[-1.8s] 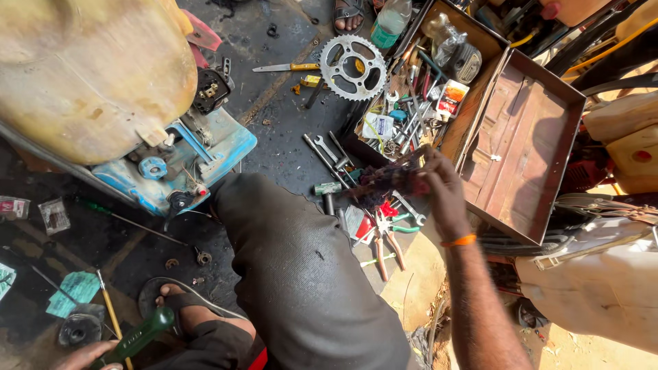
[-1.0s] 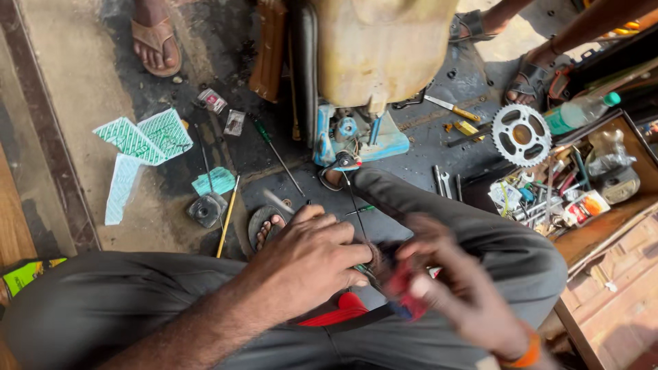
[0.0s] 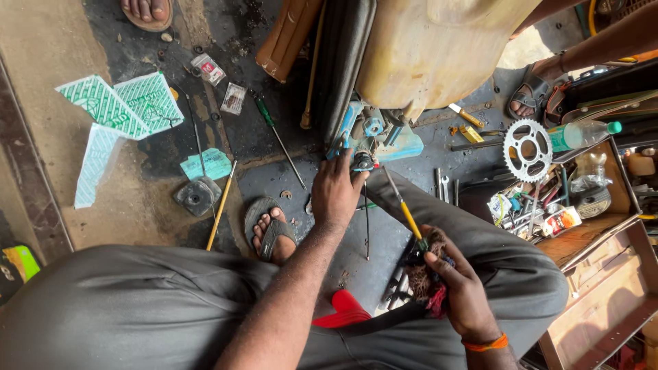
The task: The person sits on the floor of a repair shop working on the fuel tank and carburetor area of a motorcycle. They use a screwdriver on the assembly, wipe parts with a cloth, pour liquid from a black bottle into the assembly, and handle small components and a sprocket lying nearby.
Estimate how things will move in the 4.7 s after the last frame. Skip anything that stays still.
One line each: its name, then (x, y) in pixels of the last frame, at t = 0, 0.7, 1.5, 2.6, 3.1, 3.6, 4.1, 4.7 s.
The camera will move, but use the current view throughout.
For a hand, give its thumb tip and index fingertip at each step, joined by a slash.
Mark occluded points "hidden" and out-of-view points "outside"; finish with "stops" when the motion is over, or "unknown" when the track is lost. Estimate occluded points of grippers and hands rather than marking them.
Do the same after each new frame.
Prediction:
screwdriver with green handle and yellow shaft sleeve: (410, 219) (382, 207) (372, 210) (377, 213) (371, 206) (377, 206) stops
dark red and blue rag: (429, 280) (394, 244) (376, 246) (388, 267) (373, 252) (390, 256) (375, 250) (390, 254)
left hand: (371, 177)/(350, 147) (361, 171)/(352, 141) (359, 173)/(350, 153) (357, 171)/(349, 150) (358, 173)/(348, 152) (359, 172)/(348, 150) stops
right hand: (434, 257)/(424, 241) (384, 231)/(391, 218) (374, 235)/(381, 218) (388, 226)/(376, 223) (372, 225)/(378, 217) (389, 214)/(376, 221) (380, 232)/(383, 220) (382, 212)/(374, 222)

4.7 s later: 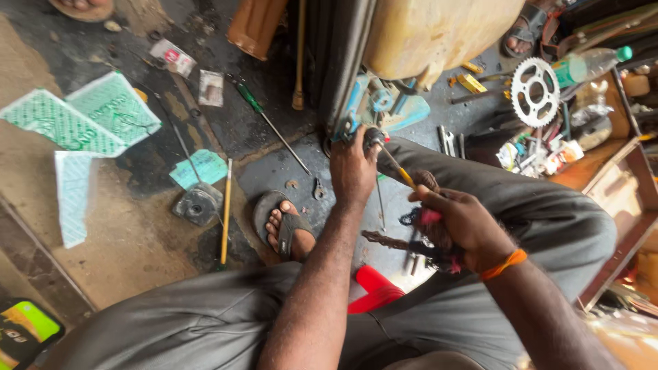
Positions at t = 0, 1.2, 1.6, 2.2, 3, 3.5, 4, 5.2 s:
dark red and blue rag: (432, 231) (419, 237) (430, 236) (421, 229) (410, 237) (410, 238) (404, 220) (415, 239)
right hand: (417, 189)/(408, 199) (414, 199)/(408, 192) (421, 201)/(412, 203) (423, 210)/(429, 197) (412, 210)/(418, 199) (414, 208)/(420, 196) (412, 209)/(418, 192) (416, 213)/(422, 201)

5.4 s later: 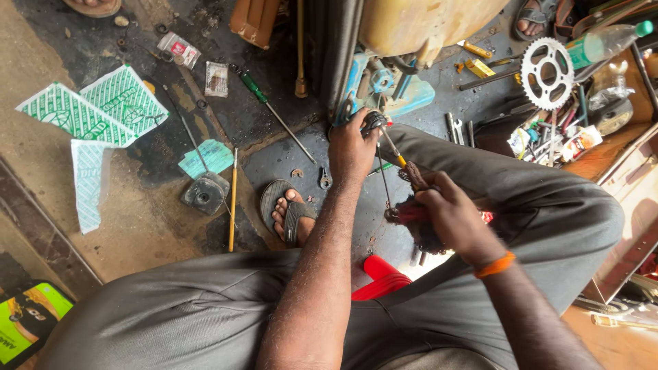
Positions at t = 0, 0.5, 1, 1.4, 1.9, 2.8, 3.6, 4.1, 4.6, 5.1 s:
screwdriver with green handle and yellow shaft sleeve: (403, 164) (405, 171) (406, 166) (406, 155) (413, 168) (411, 158) (409, 161) (413, 165) (413, 192) (407, 175)
dark red and blue rag: (419, 220) (430, 222) (437, 218) (419, 215) (449, 210) (423, 204) (437, 206) (421, 212) (418, 234) (385, 207)
left hand: (379, 130)/(368, 110) (379, 128)/(369, 109) (380, 131)/(368, 110) (380, 129)/(368, 108) (381, 131)/(369, 111) (383, 131)/(374, 112) (382, 129)/(375, 110) (381, 131)/(375, 103) (385, 131)/(379, 107) (388, 130)/(381, 107)
right hand: (419, 190)/(416, 180) (426, 188)/(401, 180) (427, 183)/(406, 179) (421, 181)/(435, 173) (439, 175)/(421, 176) (418, 190)/(425, 168) (429, 176)/(412, 179) (431, 185)/(411, 178) (418, 211)/(415, 205) (451, 188)/(429, 174)

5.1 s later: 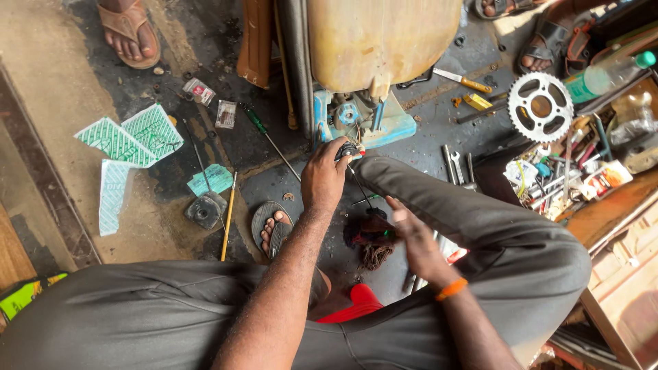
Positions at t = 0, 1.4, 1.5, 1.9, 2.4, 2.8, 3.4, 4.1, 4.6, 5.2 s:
screwdriver with green handle and yellow shaft sleeve: (365, 200) (375, 201) (374, 199) (373, 193) (370, 191) (378, 191) (373, 193) (356, 240) (334, 230) (334, 230)
small black valve part with long metal rod: (347, 151) (335, 149) (334, 148) (336, 149) (336, 150) (335, 150) (334, 151) (328, 171) (312, 230) (310, 271)
left hand: (351, 157)/(343, 137) (348, 156)/(340, 137) (348, 156)/(340, 136) (349, 158)/(340, 137) (348, 158)/(343, 139) (347, 158)/(342, 138) (348, 160)/(340, 139) (336, 175)/(335, 165) (313, 227)/(321, 219) (303, 250)/(316, 260)
right hand: (404, 214)/(391, 202) (383, 220)/(373, 216) (382, 219)/(372, 215) (378, 215)/(381, 201) (377, 215)/(386, 198) (381, 213)/(390, 206) (375, 216)/(389, 204) (369, 246)/(366, 238) (351, 245)/(348, 234) (353, 274)/(347, 255)

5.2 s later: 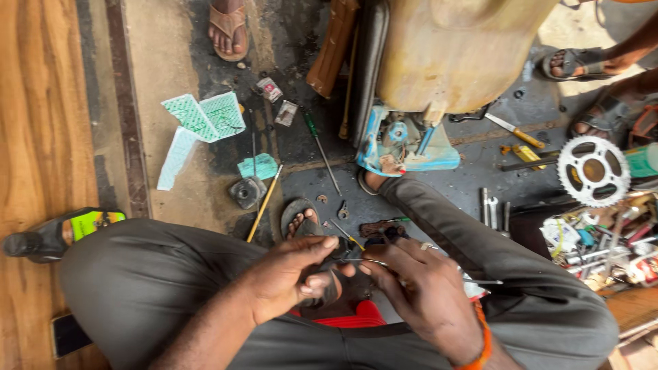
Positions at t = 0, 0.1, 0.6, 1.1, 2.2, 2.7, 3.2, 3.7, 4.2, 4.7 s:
small black valve part with long metal rod: (334, 254) (346, 259) (349, 277) (377, 269) (314, 178) (315, 189) (331, 197) stops
black bottle with green label: (74, 230) (74, 230) (74, 230) (74, 230) (74, 230) (74, 230) (72, 222) (84, 171) (381, 172) (376, 231)
black bottle cap: (15, 245) (15, 245) (15, 245) (15, 245) (15, 245) (15, 245) (29, 232) (178, 214) (472, 179) (443, 216)
left hand: (329, 241)/(338, 254) (332, 245)/(344, 258) (346, 267)/(355, 273) (383, 267)/(385, 255) (243, 156)/(237, 138) (133, 263)/(109, 276) (109, 234)/(59, 251) (101, 184)/(86, 174) (359, 207)/(368, 132) (363, 260)/(372, 199)
right hand: (369, 272)/(368, 254) (372, 272)/(371, 246) (394, 283)/(390, 265) (400, 267)/(394, 246) (333, 198)/(335, 188) (320, 197)/(326, 196) (330, 205)/(342, 206) (424, 217)/(446, 188) (500, 158)/(467, 179) (437, 210)/(437, 226)

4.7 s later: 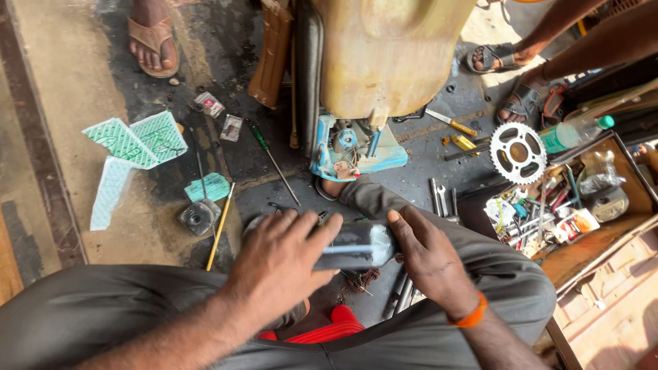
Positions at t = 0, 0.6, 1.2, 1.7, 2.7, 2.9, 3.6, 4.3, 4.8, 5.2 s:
black bottle with green label: (344, 247) (324, 261) (321, 252) (316, 234) (321, 194) (313, 196) (244, 168) (231, 158) (232, 157) (236, 157)
black bottle cap: (408, 227) (382, 275) (384, 262) (427, 245) (406, 282) (401, 280) hidden hidden hidden hidden
left hand: (335, 276)/(335, 213) (309, 289)/(329, 230) (306, 278)/(324, 220) (294, 260)/(315, 202) (285, 203)/(346, 164) (281, 213)/(337, 163) (248, 196)/(244, 136) (241, 186)/(228, 124) (244, 183)/(230, 123) (246, 185)/(235, 127)
right hand: (398, 213)/(400, 228) (390, 282)/(397, 261) (384, 282)/(390, 262) (403, 272)/(403, 237) (381, 275)/(377, 244) (378, 276)/(376, 245) (366, 193)/(356, 177) (355, 185)/(350, 167) (358, 186)/(353, 163) (350, 199)/(347, 172)

